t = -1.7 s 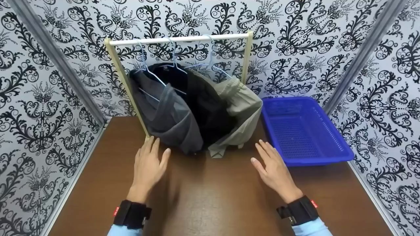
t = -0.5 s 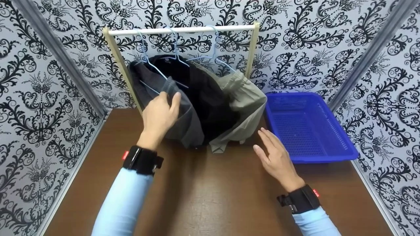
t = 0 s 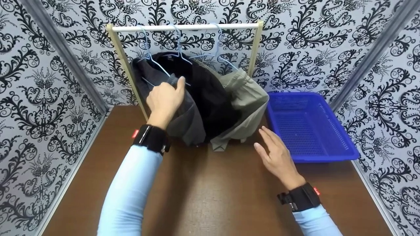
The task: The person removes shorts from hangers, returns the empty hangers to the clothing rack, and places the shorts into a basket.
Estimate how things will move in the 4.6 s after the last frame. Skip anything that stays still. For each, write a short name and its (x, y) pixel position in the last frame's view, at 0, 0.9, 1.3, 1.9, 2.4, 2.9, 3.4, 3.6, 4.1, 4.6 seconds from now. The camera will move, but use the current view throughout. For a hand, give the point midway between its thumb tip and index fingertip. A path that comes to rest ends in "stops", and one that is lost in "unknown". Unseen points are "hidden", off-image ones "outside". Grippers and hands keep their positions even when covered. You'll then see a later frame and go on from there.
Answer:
dark gray shorts: (178, 115) (176, 113) (177, 111) (177, 108) (175, 103) (171, 103) (175, 113) (179, 119) (190, 132) (199, 143)
light blue wire hanger: (152, 66) (152, 66) (152, 65) (153, 56) (156, 64) (163, 75) (178, 90) (184, 96) (199, 111) (207, 122)
left hand: (176, 88) (173, 88) (172, 86) (177, 87) (182, 98) (194, 112) (210, 126) (217, 132) (234, 143) (242, 146)
right hand: (259, 139) (261, 142) (261, 140) (258, 134) (255, 134) (251, 137) (243, 142) (241, 148) (241, 154) (255, 155)

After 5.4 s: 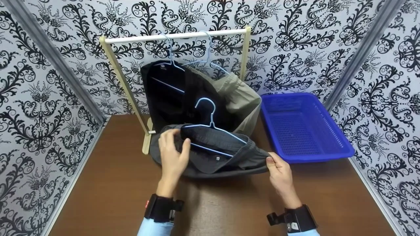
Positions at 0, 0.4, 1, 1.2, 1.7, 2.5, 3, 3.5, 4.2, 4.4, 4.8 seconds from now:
dark gray shorts: (209, 156) (212, 158) (212, 161) (212, 163) (213, 164) (212, 164) (211, 164) stops
light blue wire hanger: (211, 135) (212, 139) (212, 141) (211, 141) (214, 146) (217, 148) (218, 148) (217, 148) (217, 147) stops
left hand: (185, 136) (180, 132) (178, 136) (175, 138) (172, 136) (170, 135) (166, 135) (162, 135) (158, 129) stops
right hand: (266, 158) (268, 158) (269, 159) (267, 158) (262, 162) (265, 167) stops

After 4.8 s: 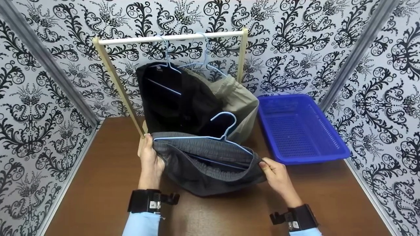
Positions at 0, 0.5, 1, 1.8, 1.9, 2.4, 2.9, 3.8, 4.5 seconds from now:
dark gray shorts: (206, 168) (206, 169) (207, 170) (214, 172) (214, 172) (214, 173) (210, 177) stops
light blue wire hanger: (214, 147) (213, 146) (210, 145) (215, 137) (216, 137) (215, 137) (213, 138) (210, 145) (206, 148)
left hand: (151, 133) (154, 137) (159, 140) (173, 145) (174, 144) (177, 141) (175, 139) (193, 136) (197, 140)

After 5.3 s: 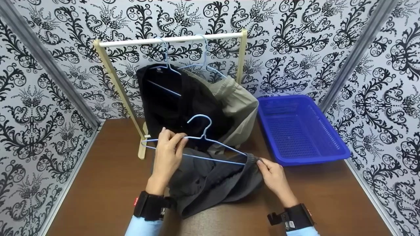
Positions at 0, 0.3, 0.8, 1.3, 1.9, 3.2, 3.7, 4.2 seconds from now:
light blue wire hanger: (200, 147) (198, 145) (196, 144) (196, 145) (202, 147) (208, 140) (211, 132) (209, 124)
left hand: (188, 139) (185, 138) (182, 137) (182, 136) (188, 137) (181, 138) (175, 140) (172, 143)
right hand: (259, 162) (260, 164) (264, 166) (265, 169) (263, 160) (256, 162) (259, 156) (257, 148)

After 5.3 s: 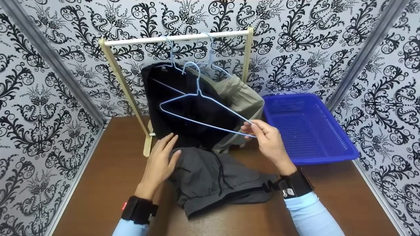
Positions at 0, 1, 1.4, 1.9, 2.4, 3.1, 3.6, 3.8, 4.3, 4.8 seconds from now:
light blue wire hanger: (200, 108) (179, 84) (173, 79) (172, 78) (166, 88) stops
left hand: (180, 145) (180, 140) (182, 139) (182, 141) (181, 142) (185, 142) (187, 141) (188, 142) (191, 149) (191, 155)
right hand: (249, 127) (223, 100) (214, 95) (210, 94) (204, 99) (219, 111) (228, 120) (229, 127) (230, 146) (228, 164)

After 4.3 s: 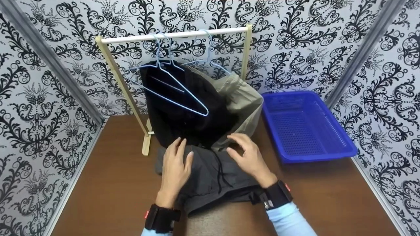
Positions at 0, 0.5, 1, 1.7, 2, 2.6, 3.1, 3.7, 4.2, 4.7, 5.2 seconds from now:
dark gray shorts: (214, 178) (214, 178) (213, 176) (213, 177) (219, 174) (227, 169) (235, 161) (244, 149) (245, 151) (241, 163) (242, 165)
left hand: (190, 147) (190, 154) (190, 157) (190, 161) (190, 160) (190, 160) (191, 159) (190, 160) (192, 160) (191, 160) (196, 161)
right hand: (229, 145) (227, 162) (216, 167) (214, 174) (225, 168) (241, 165) (257, 156) (271, 141) (268, 141) (238, 158) (228, 171)

